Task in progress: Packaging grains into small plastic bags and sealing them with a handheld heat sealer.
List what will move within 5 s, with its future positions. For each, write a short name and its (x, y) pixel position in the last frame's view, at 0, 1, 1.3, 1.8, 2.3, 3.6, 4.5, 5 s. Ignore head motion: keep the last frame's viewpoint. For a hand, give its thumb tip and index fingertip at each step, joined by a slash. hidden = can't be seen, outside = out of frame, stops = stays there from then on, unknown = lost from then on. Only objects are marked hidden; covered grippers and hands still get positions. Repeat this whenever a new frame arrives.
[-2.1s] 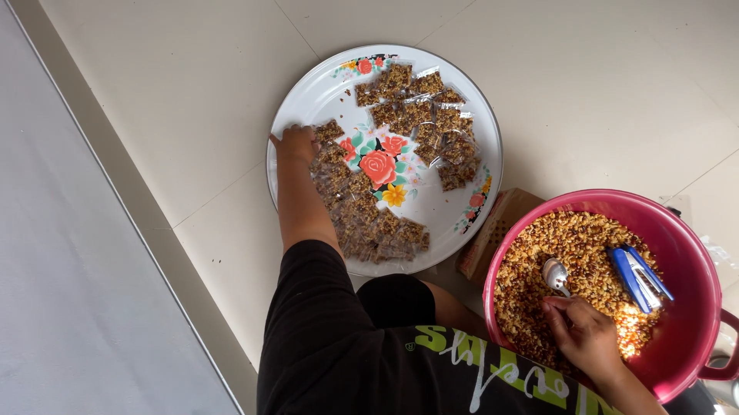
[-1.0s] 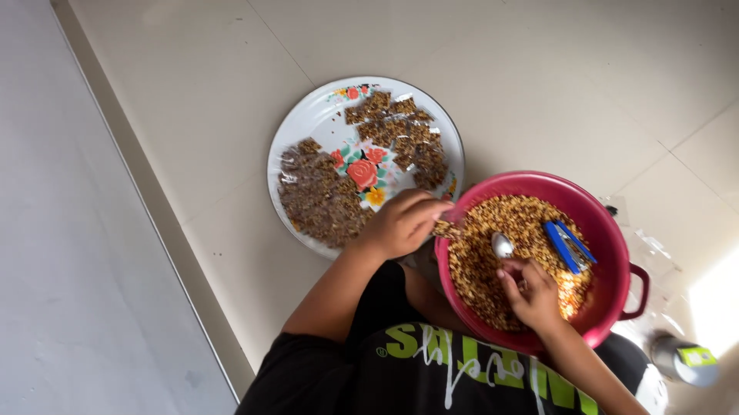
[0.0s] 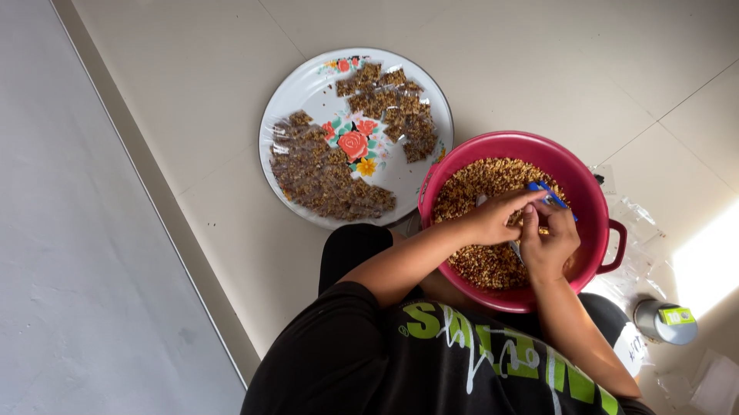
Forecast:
small clear bag of grains: (522, 219) (511, 222) (505, 220) (503, 218) (509, 220) (504, 223) (507, 209) (518, 220)
left hand: (523, 225)/(550, 190) (508, 194)/(516, 195) (511, 201)/(514, 195) (510, 205)/(511, 206) (508, 204)/(504, 208) (511, 207)/(510, 209) (508, 188)/(510, 188) (513, 204)/(519, 199)
right hand: (531, 205)/(536, 203) (534, 205)/(536, 203) (522, 207)/(525, 205) (516, 208)/(517, 201) (525, 209)/(525, 208) (527, 205)/(525, 212) (536, 197)/(534, 207) (551, 223)/(569, 192)

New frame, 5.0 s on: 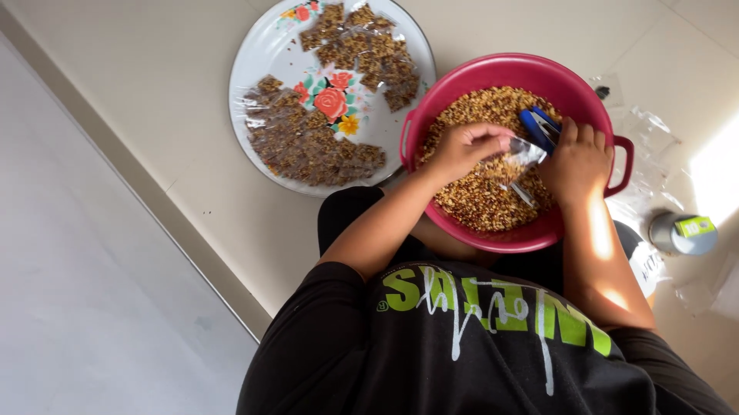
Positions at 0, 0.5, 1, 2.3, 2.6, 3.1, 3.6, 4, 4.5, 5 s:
small clear bag of grains: (512, 160) (495, 156) (491, 155) (499, 157) (498, 160) (496, 163) (498, 164) (500, 162) (501, 152) (498, 145)
blue stapler: (540, 128) (542, 126) (545, 122) (535, 123) (533, 124) (532, 128) (534, 127) (541, 123) (543, 122) (563, 113)
left hand: (505, 144)/(510, 137) (494, 141)/(504, 132) (493, 138)/(494, 129) (510, 150)/(505, 138) (508, 154)/(505, 142) (506, 156)/(503, 145) (506, 155)/(505, 143) (511, 160)/(508, 137) (507, 155)/(502, 151) (497, 142)/(497, 143)
right hand: (552, 156)/(569, 117) (544, 137)/(571, 116) (550, 127)/(533, 128) (516, 134)/(522, 129) (509, 136)/(521, 130) (506, 142)/(520, 132) (508, 140)/(522, 129) (521, 134)/(532, 127) (524, 129)/(533, 123) (554, 119)/(543, 122)

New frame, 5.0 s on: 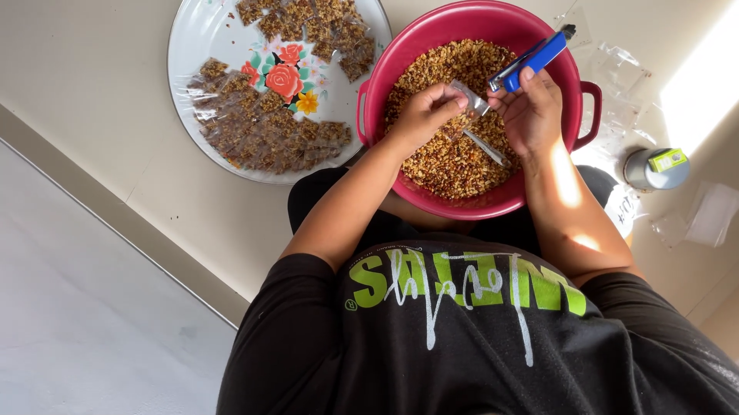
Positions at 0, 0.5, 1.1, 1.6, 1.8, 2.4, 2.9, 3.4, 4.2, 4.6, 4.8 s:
small clear bag of grains: (465, 107) (464, 114) (466, 118) (465, 120) (467, 124) (468, 126) (463, 118) (459, 112) stops
blue stapler: (530, 62) (506, 73) (498, 77) (498, 83) (498, 85) (499, 85) (500, 79) (517, 67) (502, 75) stops
left hand: (464, 104)/(465, 105) (467, 110)/(469, 112) (476, 119)/(459, 121) (476, 126)/(469, 123) (476, 125)/(468, 124) (476, 122)/(470, 121) (479, 129)/(477, 117) (469, 112)/(475, 111) (472, 115)/(473, 117) stops
right hand: (521, 71)/(511, 75) (490, 91)/(491, 77) (480, 101)/(488, 82) (474, 104)/(484, 92) (475, 107)/(486, 94) (474, 106)/(486, 93) (477, 101)/(493, 90) (504, 84)/(502, 79) (487, 96)/(492, 86) (485, 98)/(491, 87) (485, 102)/(494, 87)

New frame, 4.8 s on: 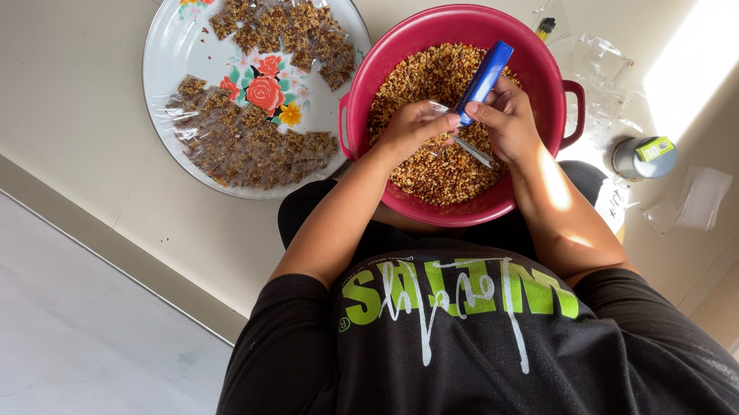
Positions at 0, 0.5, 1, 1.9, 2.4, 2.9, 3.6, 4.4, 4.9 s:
small clear bag of grains: (441, 118) (438, 121) (437, 121) (443, 109) (447, 97) (449, 97) (464, 101) (460, 100) (445, 89)
blue stapler: (484, 83) (478, 87) (477, 89) (511, 65) (496, 93) (502, 93) stops
left hand: (455, 121)/(454, 126) (460, 134)/(452, 127) (457, 133)/(449, 130) (450, 135)/(450, 111) (447, 118)/(448, 93) (450, 117)/(442, 106) (457, 129)/(453, 120) (449, 112)/(446, 115) (456, 114)/(454, 99)
right hand: (467, 107)/(475, 91) (458, 116)/(468, 96) (458, 120)/(466, 99) (502, 80)/(493, 66) (520, 110)/(517, 83) (451, 118)/(463, 110) (465, 101)/(465, 96) (464, 103)/(475, 110) (457, 110)/(449, 93)

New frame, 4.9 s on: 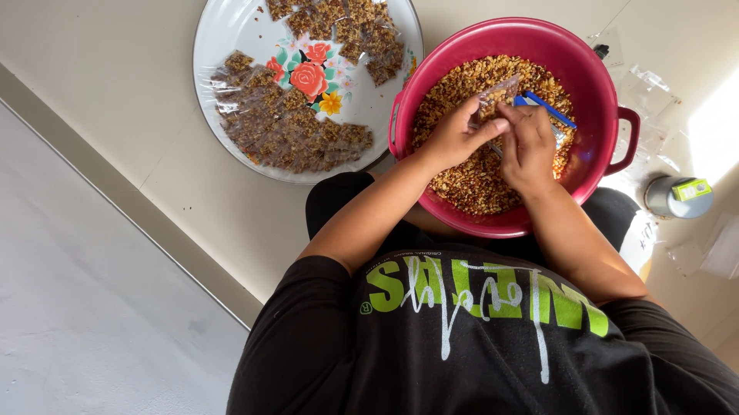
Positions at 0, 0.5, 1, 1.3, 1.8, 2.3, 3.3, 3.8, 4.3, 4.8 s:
small clear bag of grains: (497, 98) (507, 107) (512, 118) (506, 111) (510, 120) (510, 125) (510, 112) (511, 120) (523, 110) (499, 102)
left hand: (504, 124)/(501, 109) (505, 125)/(500, 115) (501, 130)/(496, 129) (498, 120)/(489, 126) (495, 133)/(489, 136) (500, 126)/(494, 130) (492, 130)/(487, 131) (501, 127)/(497, 128) (495, 120)/(493, 108) (501, 126)/(499, 97)
right hand: (506, 120)/(501, 102) (512, 120)/(516, 121) (512, 117)/(516, 125) (507, 123)/(507, 124) (508, 117)/(512, 115) (509, 120)/(510, 111) (505, 123)/(517, 117) (504, 119)/(505, 117) (523, 111)/(532, 120) (508, 118)/(528, 103)

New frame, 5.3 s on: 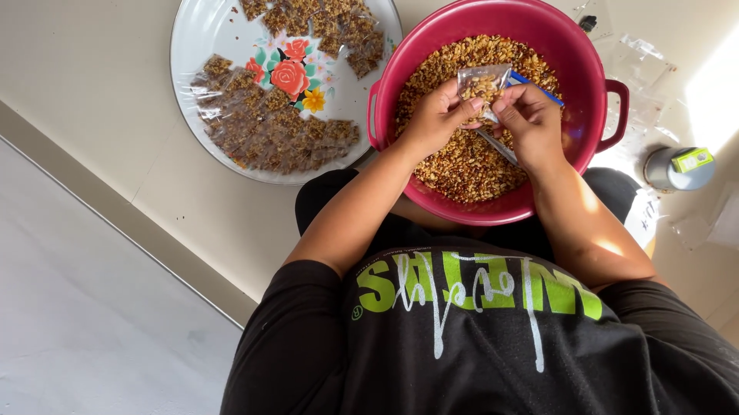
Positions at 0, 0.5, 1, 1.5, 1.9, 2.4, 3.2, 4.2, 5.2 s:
small clear bag of grains: (482, 90) (494, 85) (504, 95) (264, 84) (255, 33) (245, 27) hidden (244, 42) (244, 42)
small clear bag of grains: hidden hidden hidden hidden hidden hidden (332, 142) (338, 147) (483, 118)
left hand: (481, 104)/(486, 82) (487, 102)/(487, 89) (496, 119)/(485, 86) (270, 105)/(253, 93) (260, 45)/(251, 38) (250, 24)/(251, 19) (338, 131)/(338, 117) (331, 157)/(333, 151) (481, 110)/(465, 89)
right hand: (495, 103)/(500, 105) (496, 107)/(505, 109) (512, 87)/(507, 91) (485, 115)/(489, 117) (492, 121)/(492, 122) (487, 127)/(488, 126) (476, 124)/(478, 127) (479, 130)/(480, 128) (497, 111)/(503, 91)

